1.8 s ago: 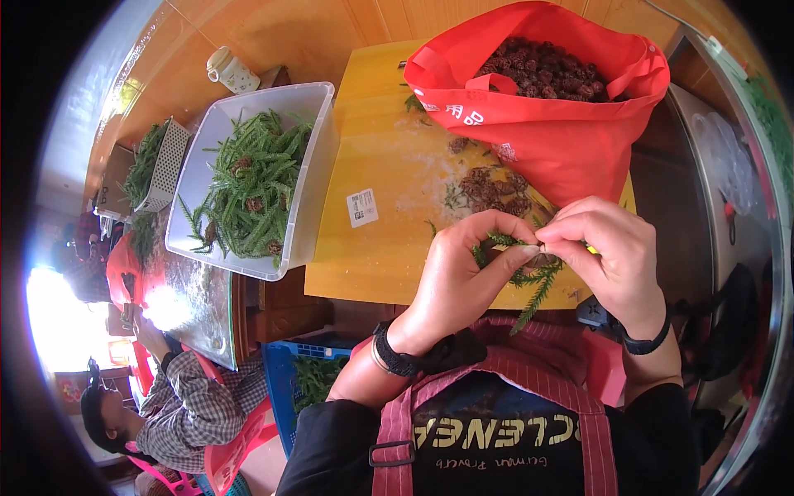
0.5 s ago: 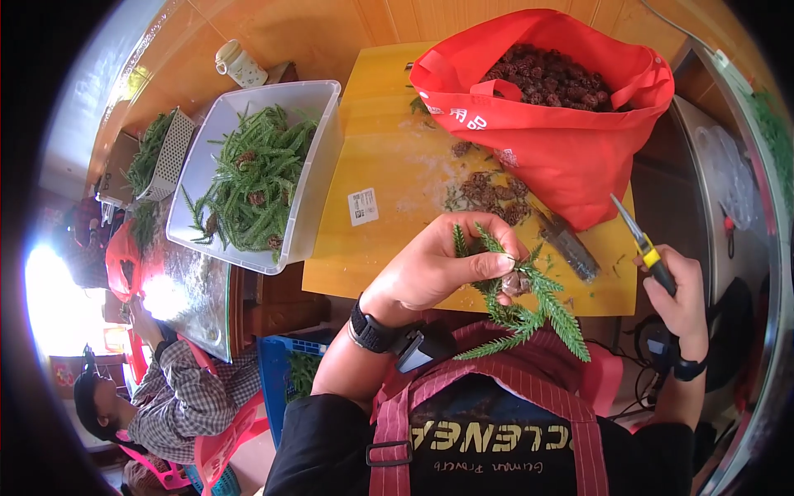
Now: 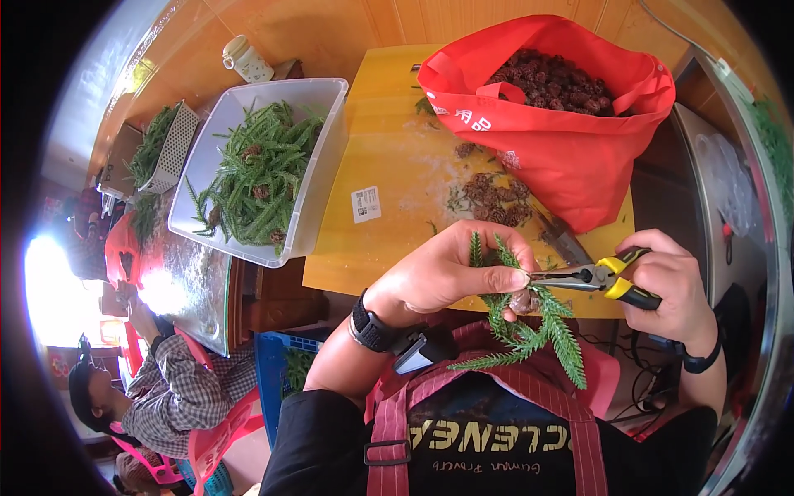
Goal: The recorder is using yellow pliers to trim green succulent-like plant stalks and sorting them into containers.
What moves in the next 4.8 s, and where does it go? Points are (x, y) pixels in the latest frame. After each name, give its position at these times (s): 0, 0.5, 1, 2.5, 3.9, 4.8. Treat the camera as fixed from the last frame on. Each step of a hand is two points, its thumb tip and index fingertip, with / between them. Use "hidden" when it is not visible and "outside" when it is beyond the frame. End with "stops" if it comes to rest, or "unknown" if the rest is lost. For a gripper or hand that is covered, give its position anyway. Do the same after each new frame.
green pine sprig with pine cone: (524, 310) (525, 316) (542, 260) (515, 262) (542, 270) (551, 274)
yellow and black pliers: (600, 278) (606, 280) (613, 249) (573, 234) (557, 234) (557, 234)
left hand: (524, 284)/(525, 275) (529, 290)/(530, 285) (533, 236)/(530, 232) (500, 227)/(502, 219) (537, 255)/(538, 246) (548, 261)/(546, 248)
right hand: (632, 295)/(645, 290) (635, 292)/(649, 284) (632, 277)/(650, 267) (585, 261)/(596, 250) (570, 260)/(582, 246) (583, 270)/(591, 258)

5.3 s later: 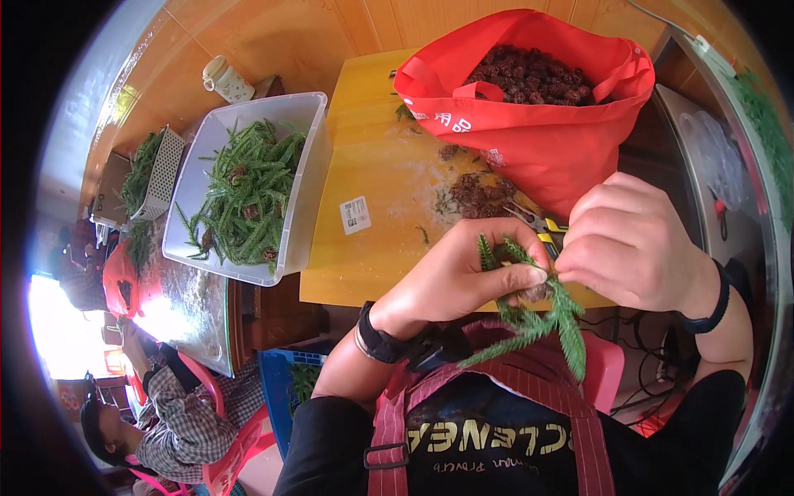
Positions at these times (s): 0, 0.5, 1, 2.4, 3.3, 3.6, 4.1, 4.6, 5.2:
green pine sprig with pine cone: (536, 304) (531, 320) (534, 305) (538, 272) (534, 273) (518, 279) (498, 269) (472, 301) (470, 306)
yellow and black pliers: (545, 228) (545, 228) (545, 228) (545, 228) (545, 228) (544, 228) (547, 231) (572, 257) (556, 263)
left hand: (543, 276)/(541, 269) (540, 287)/(541, 280) (534, 278)/(532, 271) (536, 266)/(536, 257) (520, 259)/(524, 250) (511, 255)/(510, 245) (497, 252)/(490, 236) (490, 250)/(500, 265) (491, 255)/(501, 268)
right hand: (574, 277)/(576, 260) (573, 281)/(571, 266) (572, 280)/(577, 259) (580, 273)/(588, 260) (568, 250)/(570, 236) (558, 278)/(562, 243) (567, 265)/(569, 242) (584, 283)/(593, 275) (564, 287)/(578, 281)

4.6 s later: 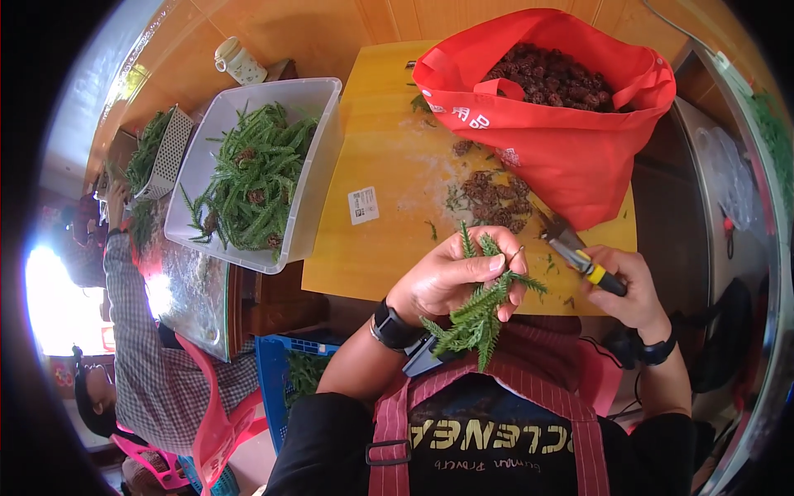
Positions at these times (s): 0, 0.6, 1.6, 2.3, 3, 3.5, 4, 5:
green pine sprig with pine cone: (481, 304) (480, 308) (499, 251) (492, 241) (511, 278) (512, 279) (513, 280) (520, 308)
yellow and black pliers: (587, 267) (570, 270) (589, 263) (588, 265) (591, 269) (592, 269) (591, 269) (606, 324)
left hand: (505, 253)/(513, 269) (505, 258)/(513, 272) (502, 234)/(511, 221) (500, 236)/(508, 226) (507, 266)/(504, 248) (509, 269)/(506, 252) (511, 271)/(506, 255) (520, 321)/(522, 303)
right hand: (592, 292)/(602, 284) (572, 294)/(587, 289) (591, 294)/(611, 294) (591, 293)/(610, 293) (600, 301)/(622, 296) (598, 297)/(616, 291) (599, 297)/(619, 292) (632, 338)/(630, 343)

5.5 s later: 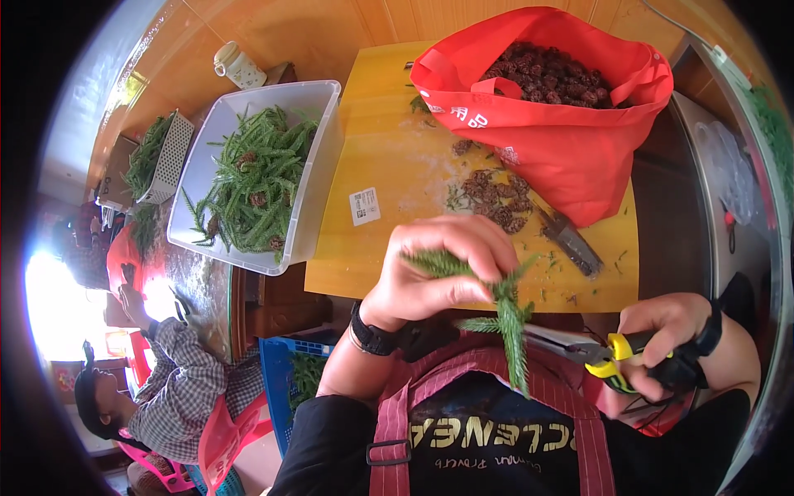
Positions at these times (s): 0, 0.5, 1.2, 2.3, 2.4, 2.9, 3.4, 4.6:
green pine sprig with pine cone: (502, 298) (516, 288) (517, 294) (521, 295) (520, 294) (516, 303) (510, 313) (517, 288)
yellow and black pliers: (605, 360) (599, 258) (594, 270) (595, 268) (596, 267) (599, 261) (599, 270) (595, 269)
left hand: (499, 302)/(490, 280) (510, 263)/(503, 246) (516, 268)/(516, 255) (519, 268)/(514, 251) (519, 274)/(513, 252) (522, 290)/(519, 260) (525, 294)/(522, 277) (481, 266)/(525, 248)
right hand: (645, 353)/(632, 383) (609, 288)/(629, 276) (607, 295)/(628, 287) (603, 309)/(616, 289) (605, 305)/(619, 285) (619, 281)/(638, 265) (620, 283)/(640, 269) (606, 295)/(619, 284)

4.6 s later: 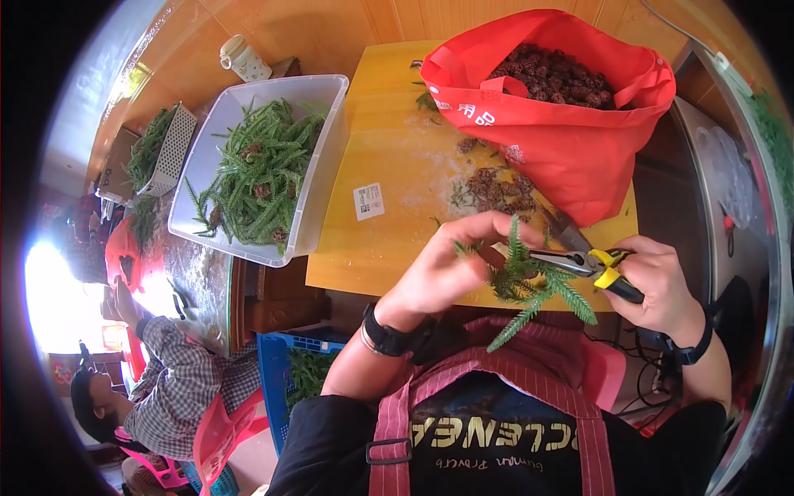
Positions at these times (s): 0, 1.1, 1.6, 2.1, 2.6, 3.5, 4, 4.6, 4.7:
green pine sprig with pine cone: (524, 280) (502, 248) (501, 240) (512, 227) (508, 230) (496, 227) (480, 229) (476, 234) (476, 234)
yellow and black pliers: (598, 265) (595, 274) (571, 278) (560, 278) (552, 281) (521, 242) (501, 238) stops
left hand: (490, 257)/(530, 242) (503, 265)/(503, 200) (517, 277)/(487, 230) (512, 269)/(487, 239) (498, 257)/(483, 237) (482, 248)/(486, 232) (468, 241)/(469, 227) (457, 241)/(457, 228) (457, 242)/(456, 228)
right hand: (609, 292)/(621, 281) (596, 307)/(604, 285) (569, 316)/(583, 301) (555, 317)/(566, 304) (555, 314)/(557, 321) (529, 291)/(539, 288) (507, 270)/(521, 275) (500, 272)/(511, 282) (502, 268)/(515, 275)

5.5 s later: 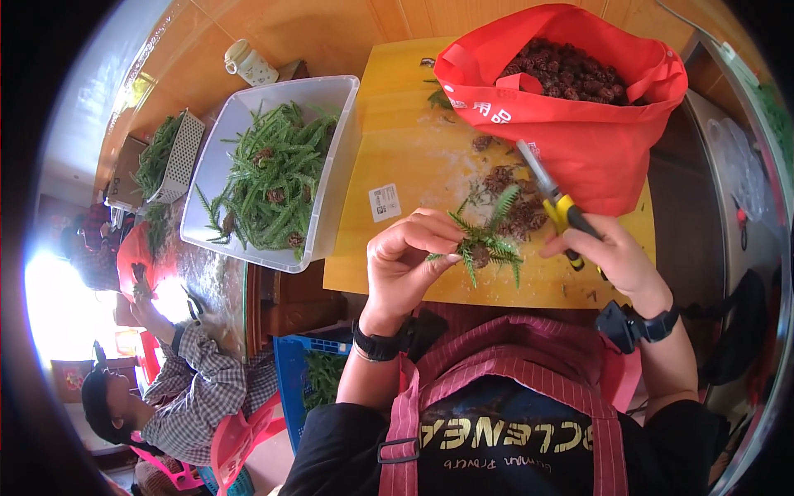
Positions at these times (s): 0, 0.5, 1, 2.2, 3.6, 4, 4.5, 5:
green pine sprig with pine cone: (481, 243) (510, 251) (521, 258) (521, 255) (162, 137) hidden hidden hidden
yellow and black pliers: (558, 207) (565, 198) (559, 167) (593, 174) (622, 247) stops
left hand: (461, 260)/(451, 253) (496, 270)/(488, 258) (530, 276)/(513, 233) (513, 246)/(504, 221) (158, 149)/(154, 144) (224, 137)/(225, 118) (452, 146)/(445, 125) (476, 110)/(469, 85)
right hand: (558, 248)/(564, 252) (536, 276)/(541, 228) (538, 229)/(562, 227) (565, 231)/(573, 226) (649, 263)/(650, 245) (650, 267)/(650, 249) (618, 254)/(624, 247) (626, 266)/(632, 256)

